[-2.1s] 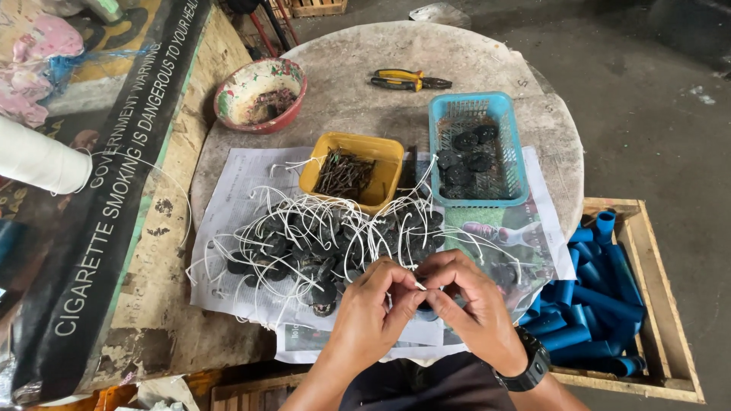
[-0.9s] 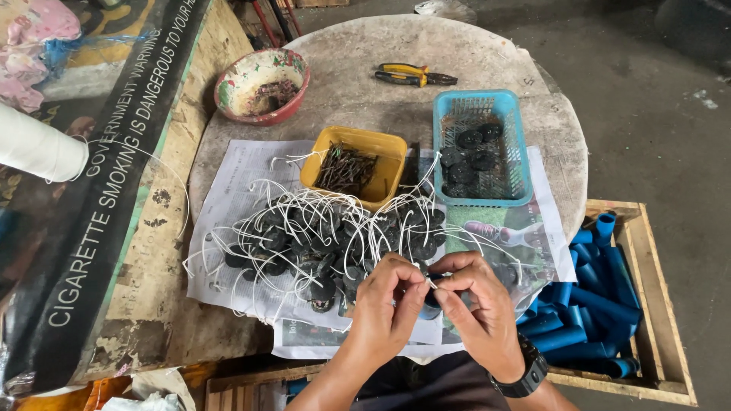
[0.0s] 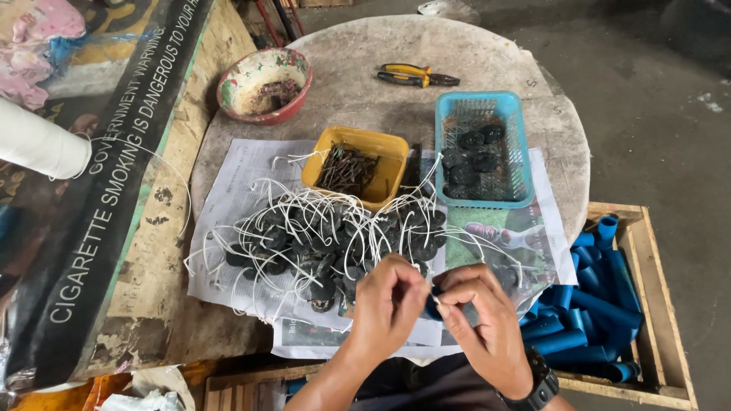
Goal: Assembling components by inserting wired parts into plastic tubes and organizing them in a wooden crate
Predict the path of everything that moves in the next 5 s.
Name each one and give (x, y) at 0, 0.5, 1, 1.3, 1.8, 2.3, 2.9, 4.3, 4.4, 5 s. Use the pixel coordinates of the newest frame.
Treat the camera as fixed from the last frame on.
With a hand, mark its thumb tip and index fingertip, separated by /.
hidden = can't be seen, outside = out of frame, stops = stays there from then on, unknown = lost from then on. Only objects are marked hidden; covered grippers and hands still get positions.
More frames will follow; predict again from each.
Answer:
blue plastic tube: (433, 306) (450, 318) (456, 316) (454, 319) (451, 304) (439, 304) (441, 302) (447, 307) stops
left hand: (424, 285)/(419, 290) (457, 295)/(450, 294) (336, 159)/(341, 166) (332, 163)/(339, 158) (348, 195)/(350, 196) (416, 313)/(411, 312) (407, 301)/(405, 303) (414, 299)/(411, 303) stops
right hand: (445, 306)/(443, 310) (458, 307)/(456, 304) (458, 304)/(453, 303) (458, 309)/(455, 310) (468, 284)/(461, 286) (458, 278)/(451, 283) (461, 275)/(450, 282) (467, 281)/(458, 292) (467, 282)/(459, 293) (460, 290)/(454, 301)

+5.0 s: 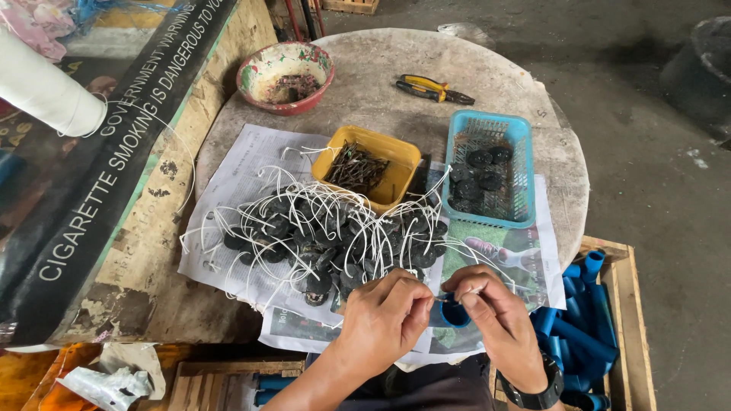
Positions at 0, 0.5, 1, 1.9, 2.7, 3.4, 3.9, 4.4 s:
blue plastic tube: (450, 313) (436, 310) (434, 302) (431, 312) (432, 310) (443, 317) (439, 316) (436, 316)
rusty metal nail: (443, 300) (429, 303) (430, 307) (432, 314) (426, 312) (443, 318) hidden hidden
left hand: (425, 296)/(423, 299) (405, 299)/(404, 302) (428, 323)/(416, 325) (418, 331)/(410, 344) (420, 330)/(421, 352) (429, 318)/(407, 339) (428, 326)/(405, 346) (430, 333)/(412, 349)
right hand: (468, 294)/(459, 304) (448, 298)/(444, 304) (451, 287)/(447, 297) (429, 328)/(435, 288) (437, 324)/(435, 289) (461, 312)/(457, 312) (448, 338)/(445, 317) (438, 351)/(437, 307)

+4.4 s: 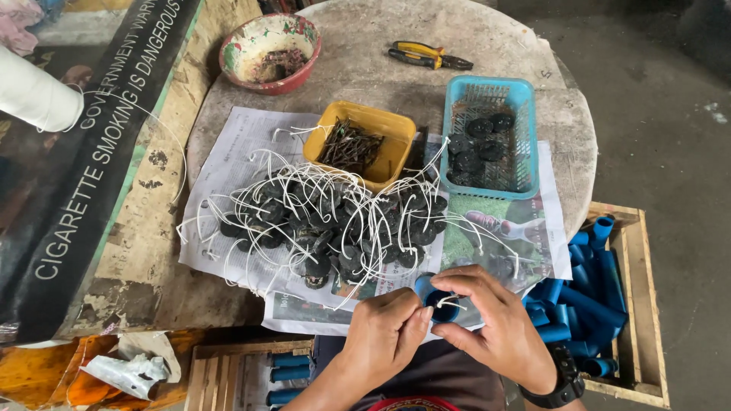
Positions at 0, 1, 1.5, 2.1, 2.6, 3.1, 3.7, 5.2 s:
blue plastic tube: (432, 293) (449, 285) (450, 284) (432, 285) (438, 283) (434, 295) (425, 283) (407, 299)
black disc cap with white string: hidden (397, 286) (437, 281) (432, 275) (442, 275) (437, 290) (428, 275) (402, 298)
left hand: (426, 311)/(409, 327) (423, 300)/(412, 256) (469, 299)/(454, 253) (440, 300)/(424, 253) (427, 293)/(419, 265) (418, 296)/(416, 277) (411, 283)/(404, 272) (384, 291)/(390, 285)
right hand: (435, 328)/(434, 284) (478, 294)/(470, 265) (442, 297)/(444, 258) (439, 299)/(437, 255) (438, 306)/(442, 250) (426, 312)/(426, 265) (429, 301)/(433, 251) (396, 327)/(401, 272)

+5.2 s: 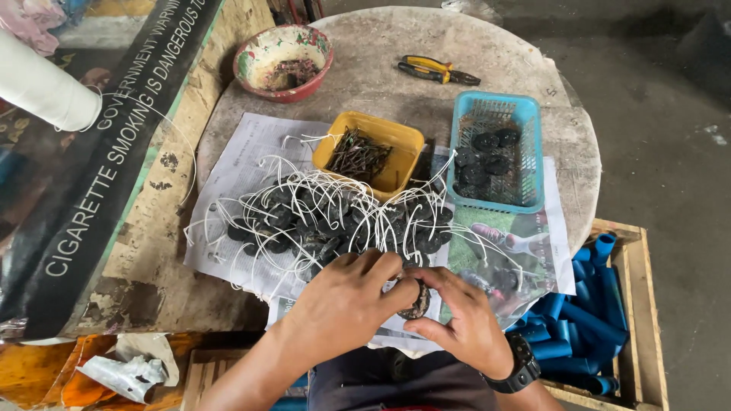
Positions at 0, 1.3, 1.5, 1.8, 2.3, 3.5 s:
blue plastic tube: (418, 299) (407, 295) (417, 297) (441, 303) (438, 330) (351, 341)
black disc cap with white string: (413, 298) (374, 298) (372, 300) (378, 303) (385, 328) (343, 271)
left hand: (397, 290)/(402, 285) (390, 313)/(372, 276) (385, 315)/(372, 277) (395, 314)/(380, 281) (401, 353)/(388, 297) (369, 352)/(347, 326)
right hand: (407, 327)/(412, 273) (389, 319)/(381, 278) (388, 322)/(382, 280) (391, 317)/(388, 285) (399, 348)/(395, 297) (394, 317)/(390, 266)

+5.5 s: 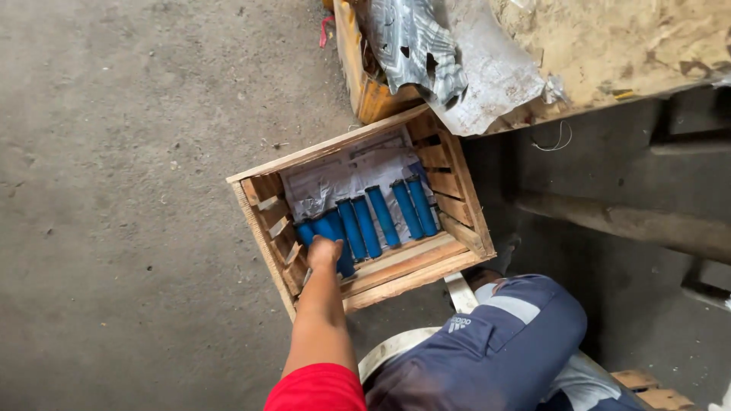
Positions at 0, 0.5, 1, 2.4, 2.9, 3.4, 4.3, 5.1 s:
left hand: (340, 241)/(321, 244) (334, 241)/(318, 246) (372, 217)/(368, 234) outside outside outside outside outside

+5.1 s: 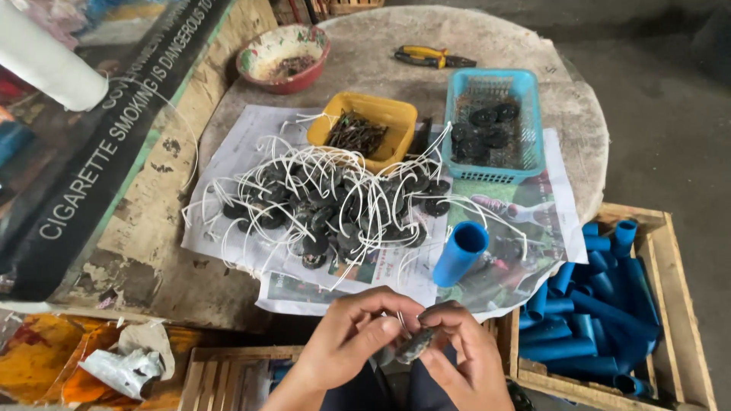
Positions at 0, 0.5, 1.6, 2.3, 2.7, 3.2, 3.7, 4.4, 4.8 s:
blue plastic tube: (460, 253) (460, 253) (460, 253) (460, 253) (460, 253) (460, 253) (452, 268) (488, 251) (522, 249)
black disc cap with white string: (416, 344) (416, 336) (544, 196) (542, 212) (522, 206) (450, 201) (463, 229) (549, 207) (552, 215)
left hand: (393, 319)/(417, 309) (420, 352)/(411, 310) (578, 250)/(570, 152) (579, 285)/(568, 168) (546, 267)/(528, 165) (465, 233)/(455, 175) (471, 257)/(471, 207) (460, 260)/(455, 206) (483, 303)/(479, 279)
right hand: (427, 346)/(425, 321) (428, 341)/(432, 334) (514, 248)/(508, 259) (533, 224)/(533, 217) (529, 216)/(548, 233) (474, 245)/(473, 233) (468, 255)/(492, 214) (527, 236)/(546, 208) (557, 239)/(547, 222)

